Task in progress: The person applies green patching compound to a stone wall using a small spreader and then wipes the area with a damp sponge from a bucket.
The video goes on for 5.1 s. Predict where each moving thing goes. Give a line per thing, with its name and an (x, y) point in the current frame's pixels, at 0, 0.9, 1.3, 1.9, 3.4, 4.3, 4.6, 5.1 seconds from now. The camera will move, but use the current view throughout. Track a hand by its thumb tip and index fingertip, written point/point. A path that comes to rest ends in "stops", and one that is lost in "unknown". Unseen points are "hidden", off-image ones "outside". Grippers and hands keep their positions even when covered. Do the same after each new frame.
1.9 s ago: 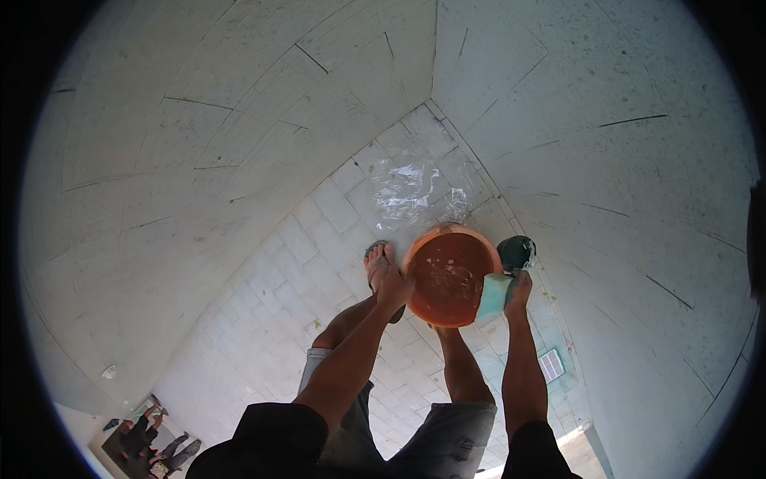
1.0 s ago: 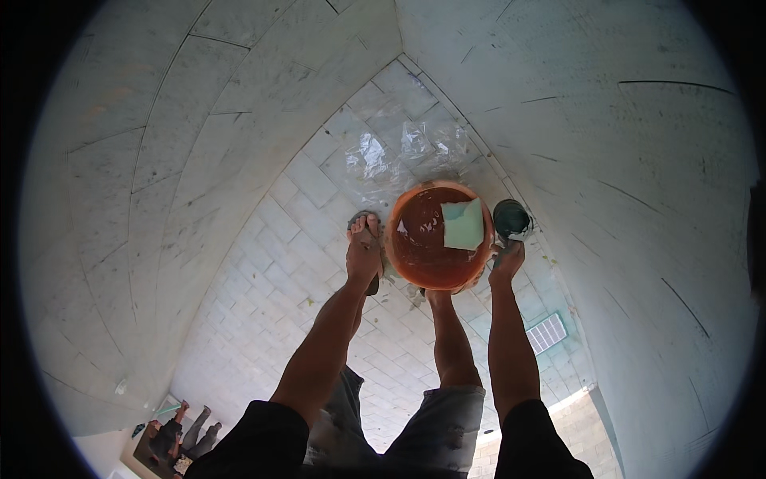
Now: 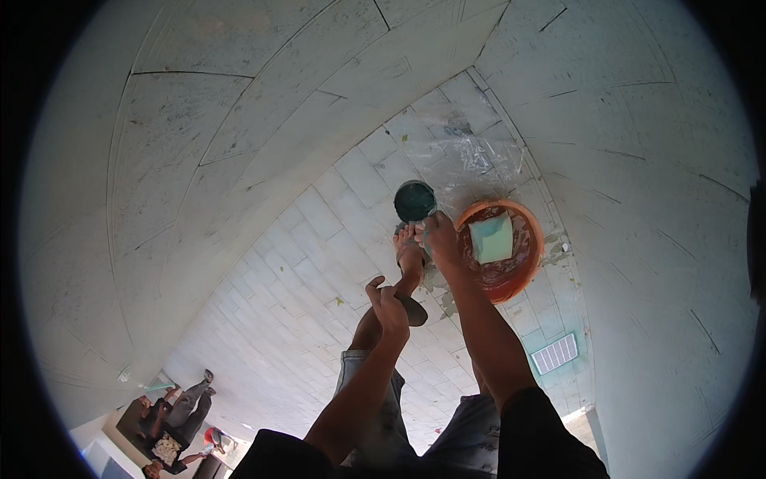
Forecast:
clear cup of green compound: (414, 201) (418, 182) stops
gray half-round spreader: (410, 310) (496, 283) (472, 266) (439, 176) hidden (461, 343) (449, 345) (429, 349)
left hand: (391, 290)/(383, 278) (411, 275)/(410, 272) (415, 284)/(416, 283) (409, 275)/(414, 275) (468, 313)/(468, 312) (512, 357)/(510, 345) (485, 360)/(483, 338) (325, 330)/(321, 314)
right hand: (425, 220)/(424, 223) (494, 278)/(496, 271) (470, 269)/(476, 261) (442, 179)/(451, 179) (478, 362)/(479, 343) (474, 359)/(476, 348) (443, 350)/(440, 347) (430, 354)/(432, 353)

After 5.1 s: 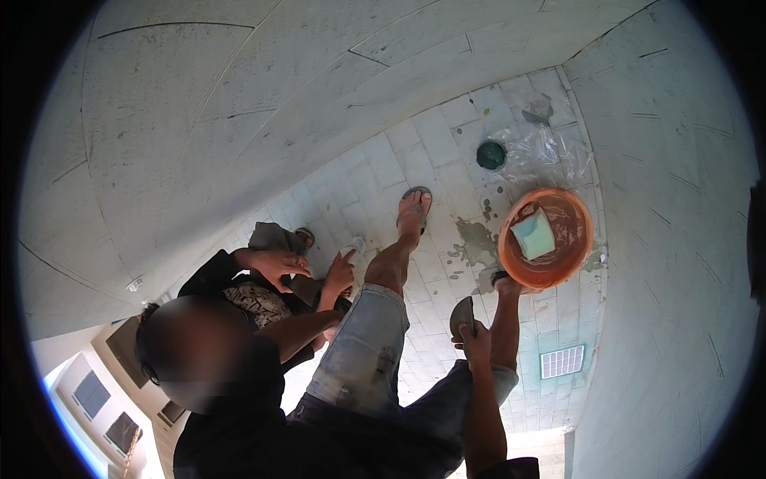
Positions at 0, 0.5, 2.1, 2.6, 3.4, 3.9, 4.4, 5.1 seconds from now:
clear cup of green compound: (491, 154) (491, 154) (502, 149) (499, 148) (502, 155) (500, 155) (494, 121) (488, 116)
gray half-round spreader: (462, 320) (482, 255) (522, 126) (520, 129) (518, 130) (519, 126) (546, 161) (502, 161)
left hand: (363, 280)/(362, 264) (375, 192)/(382, 191) (483, 147)/(495, 154) (483, 150)/(492, 151) (482, 140)/(495, 152) (493, 136)/(508, 143) (471, 98)/(500, 112) (474, 99)/(475, 91)
right hand: (463, 325)/(463, 325) (477, 266)/(485, 267) (511, 130)/(512, 129) (513, 128)/(516, 127) (514, 127)/(511, 131) (517, 131)/(520, 129) (535, 178)/(550, 159) (500, 169)/(513, 162)

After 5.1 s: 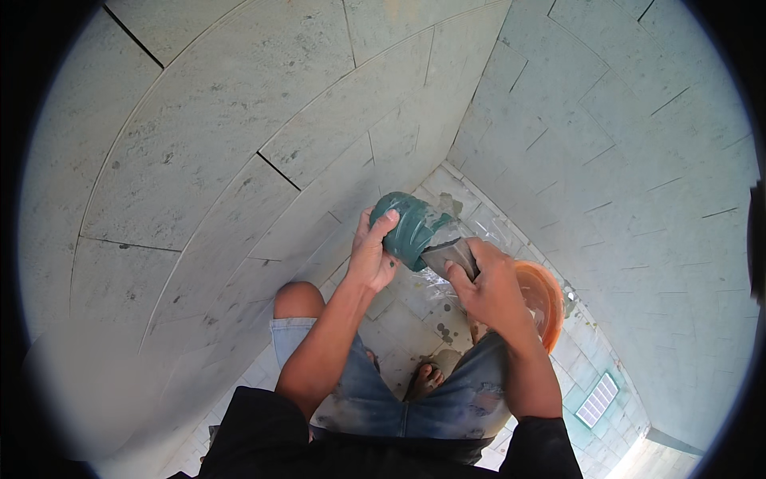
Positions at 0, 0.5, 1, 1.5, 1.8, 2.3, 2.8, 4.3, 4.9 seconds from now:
clear cup of green compound: (410, 229) (394, 228) (340, 297) (348, 311) (355, 306) (356, 309) (343, 305) (304, 319) (312, 317)
gray half-round spreader: (449, 257) (439, 258) (367, 222) (341, 196) (309, 199) (337, 213) (350, 209) (334, 194) (339, 194)
left hand: (393, 212)/(388, 208) (370, 207)/(390, 210) (314, 291)/(344, 279) (319, 310)/(347, 303) (326, 299)/(356, 293) (326, 304)/(356, 298) (311, 301)/(343, 292) (275, 325)/(311, 305) (281, 323)/(319, 305)
right hand: (452, 266)/(460, 252) (453, 253)/(447, 247) (397, 232)/(373, 203) (357, 241)/(364, 166) (290, 230)/(314, 181) (336, 240)/(329, 187) (355, 235)/(338, 195) (322, 228)/(320, 178) (319, 218)/(320, 177)

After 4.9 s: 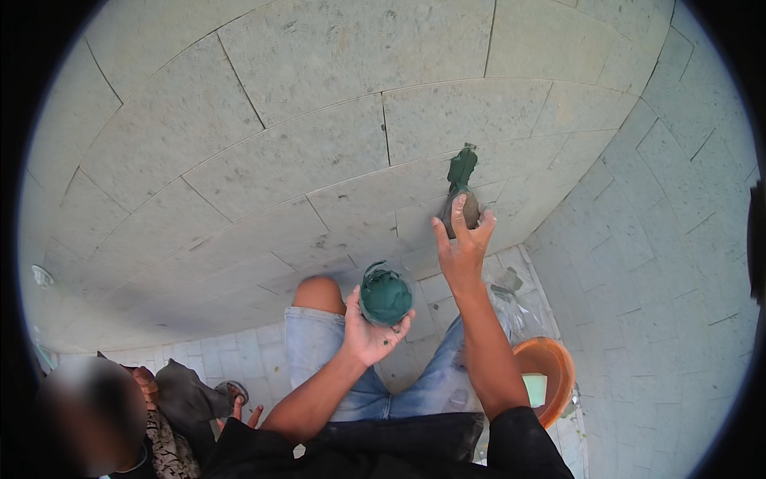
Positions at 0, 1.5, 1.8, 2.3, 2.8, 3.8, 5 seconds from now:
clear cup of green compound: (385, 295) (385, 293) (384, 294) (381, 293) (375, 291) (484, 330) (429, 290)
gray half-round spreader: (461, 213) (464, 219) (473, 184) (467, 221) (460, 225) (577, 366) (470, 309)
left hand: (358, 286)/(396, 289) (355, 290)/(392, 290) (355, 287)/(392, 288) (352, 285)/(390, 285) (347, 285)/(387, 285) (457, 308)/(486, 312) (406, 265)/(423, 269)
right hand: (437, 224)/(457, 194) (446, 231)/(460, 202) (458, 208)/(470, 169) (456, 228)/(479, 205) (448, 229)/(464, 207) (579, 384)/(578, 344) (469, 313)/(468, 311)

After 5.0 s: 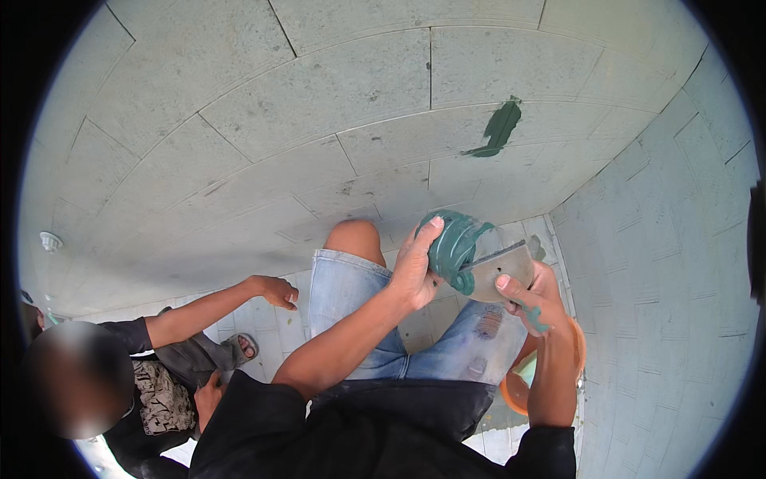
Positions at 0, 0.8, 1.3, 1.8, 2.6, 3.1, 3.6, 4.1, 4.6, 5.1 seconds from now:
clear cup of green compound: (455, 248) (426, 259) stops
gray half-round spreader: (499, 273) (519, 156) (552, 166) (542, 181) (473, 170) (486, 174) (457, 183) (460, 186) (511, 171) (560, 164)
left hand: (433, 218)/(450, 225) (403, 237)/(427, 247) (405, 239)/(431, 248) (398, 238)/(424, 248) stops
right hand: (499, 278)/(495, 275) (492, 170)/(537, 151) (540, 176)/(563, 155) (524, 188)/(551, 172) (458, 183)/(489, 152) (478, 186)/(498, 157) (449, 204)/(475, 165) (459, 197)/(476, 165) (496, 178)/(517, 155) (543, 168)/(570, 157)

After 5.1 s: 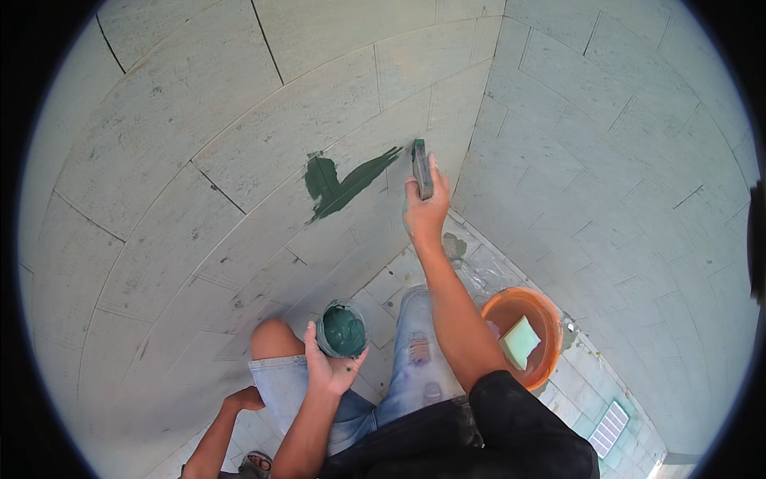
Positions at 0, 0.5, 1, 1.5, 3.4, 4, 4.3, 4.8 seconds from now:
gray half-round spreader: (421, 169) (429, 167) (406, 172) (409, 177) (348, 222) (370, 239) (371, 164) (380, 307)
left hand: (308, 322)/(340, 315) (311, 319)/(343, 314) (308, 322)/(341, 315) (308, 320)/(336, 315) (304, 324)/(334, 313) (296, 324)/(327, 314) (298, 323)/(329, 313) (291, 322)/(326, 308)
right hand: (406, 182)/(428, 156) (415, 181)/(433, 154) (395, 185)/(418, 156) (398, 191)/(408, 158) (360, 240)/(348, 192) (387, 250)/(369, 209) (359, 184)/(380, 136) (385, 332)/(371, 300)

